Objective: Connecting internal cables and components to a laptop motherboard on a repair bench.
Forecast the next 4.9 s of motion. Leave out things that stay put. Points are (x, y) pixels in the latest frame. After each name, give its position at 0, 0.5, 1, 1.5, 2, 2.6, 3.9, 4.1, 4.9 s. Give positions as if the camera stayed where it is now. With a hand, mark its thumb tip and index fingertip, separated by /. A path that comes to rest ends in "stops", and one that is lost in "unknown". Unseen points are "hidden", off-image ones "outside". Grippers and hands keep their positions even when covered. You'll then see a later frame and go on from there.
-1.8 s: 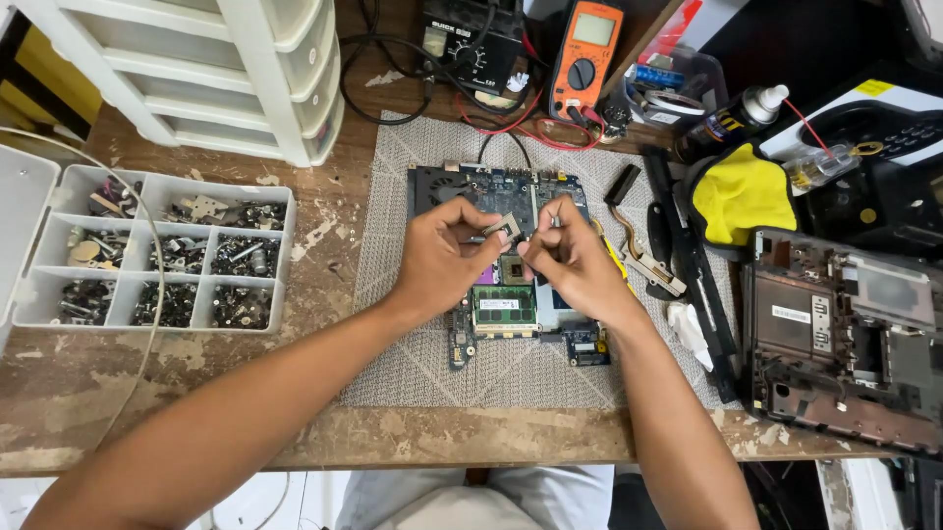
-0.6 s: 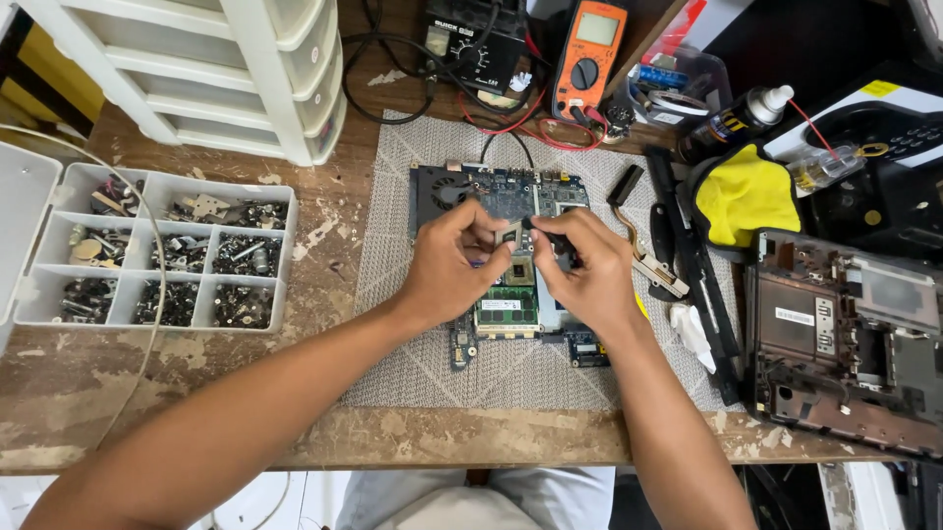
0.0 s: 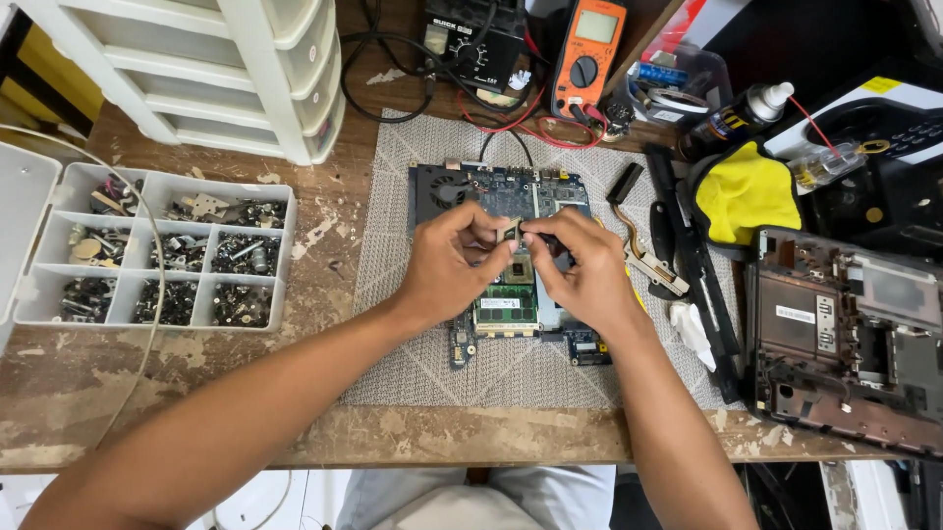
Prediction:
square CPU chip: (508, 233) (505, 222) (510, 226) (514, 238) (504, 227) (507, 237) (489, 207) (484, 203) (478, 200)
small black scraper tool: (547, 240) (543, 241) (543, 245) (561, 240) (557, 239) (552, 236) (502, 264) (498, 259) (500, 253)
left hand: (514, 246)/(505, 234) (507, 232)/(498, 217) (514, 241)/(507, 225) (510, 251)/(510, 228) (498, 235)/(484, 215) (507, 248)/(502, 236) (485, 204)/(482, 192) (479, 201)/(477, 189) (467, 199)/(467, 186)
right hand: (529, 233)/(517, 230) (530, 235)/(517, 232) (530, 240)/(517, 237) (547, 228)/(537, 224) (539, 234)/(534, 234) (535, 230)/(530, 226) (478, 265)/(470, 264) (477, 260)/(470, 261) (484, 256)/(478, 253)

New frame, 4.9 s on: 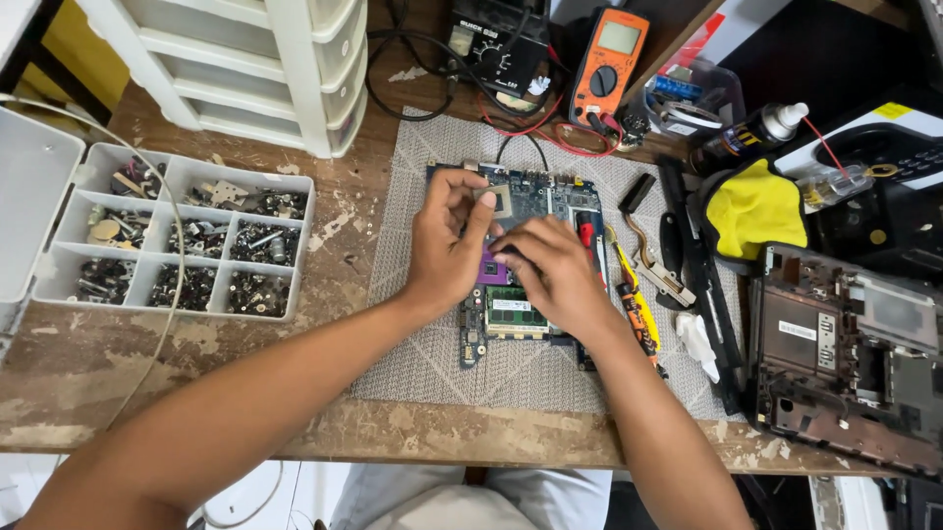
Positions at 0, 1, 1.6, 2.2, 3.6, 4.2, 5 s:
small black scraper tool: (516, 255) (530, 249) (547, 248) (506, 263) (513, 260) stops
left hand: (488, 200)/(488, 187) (485, 200)/(489, 191) (491, 213)/(507, 203) (487, 199)/(500, 195) stops
right hand: (499, 258)/(493, 254) (510, 251)/(500, 246) (524, 252)/(528, 242) (494, 266)/(490, 267) (494, 254)/(489, 265) (497, 265)/(500, 280) (489, 263)/(488, 272)

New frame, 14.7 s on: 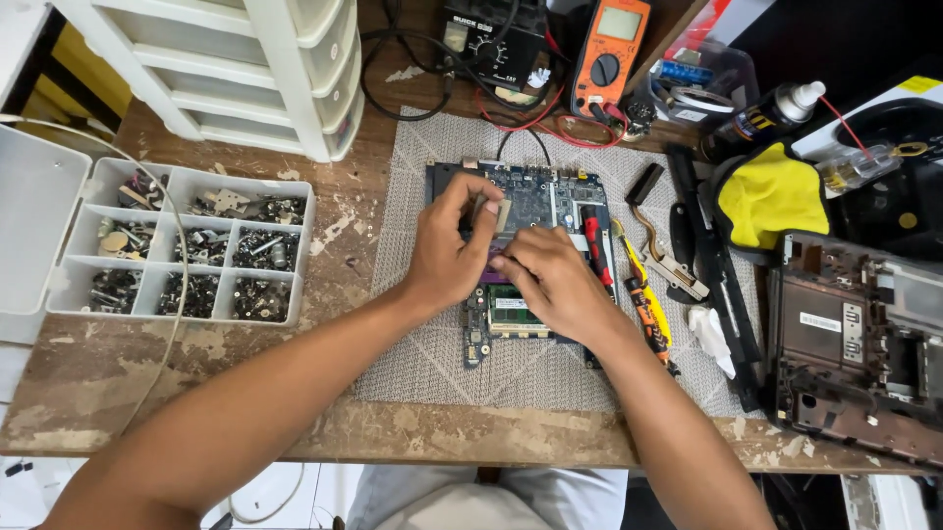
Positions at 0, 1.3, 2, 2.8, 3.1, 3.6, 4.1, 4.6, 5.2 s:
square CPU chip: (502, 215) (503, 216) (502, 215) (502, 215) (503, 216) (502, 215) (506, 217) (521, 230) (528, 235)
small black scraper tool: (517, 262) (517, 262) (516, 262) (513, 264) (513, 266) (514, 262) (531, 245) (550, 225) (558, 223)
left hand: (491, 203)/(502, 199) (491, 202)/(502, 199) (490, 204)/(502, 201) (488, 205)/(501, 201) (489, 204)/(502, 200) (490, 202)/(501, 199) (498, 208)/(507, 205) (520, 225)/(535, 207) (534, 256)/(538, 204)
right hand: (501, 264)/(503, 281) (499, 259)/(499, 272) (495, 257)/(496, 272) (498, 264)/(500, 277) (493, 268)/(497, 284) (494, 262)/(502, 272) (518, 246)/(523, 254) (539, 226)/(528, 217) (538, 222)/(533, 213)

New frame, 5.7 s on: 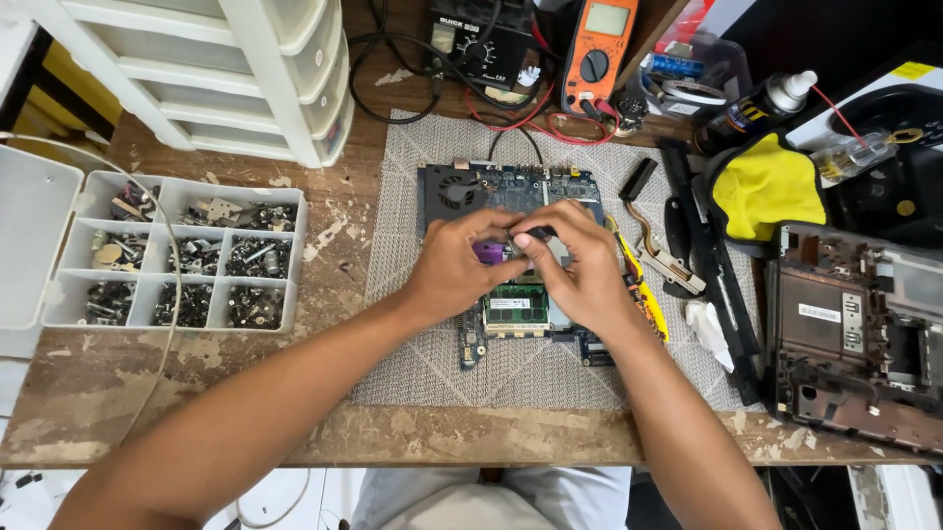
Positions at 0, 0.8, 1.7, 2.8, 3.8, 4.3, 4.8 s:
square CPU chip: (516, 247) (508, 219) (518, 238) (502, 252) (489, 268) stops
small black scraper tool: (539, 233) (634, 194) (637, 224) stops
left hand: (529, 265)/(523, 225) (510, 237)/(523, 208) (510, 244)/(515, 241) (480, 256)/(510, 213) (464, 255)/(473, 248) (465, 258)/(468, 255) (470, 268)/(471, 262)
right hand: (520, 236)/(511, 233) (635, 184)/(625, 199) (534, 248)/(533, 212) (514, 273)/(506, 231) (502, 285)/(491, 264) (500, 287)/(492, 265) (505, 276)/(493, 266)

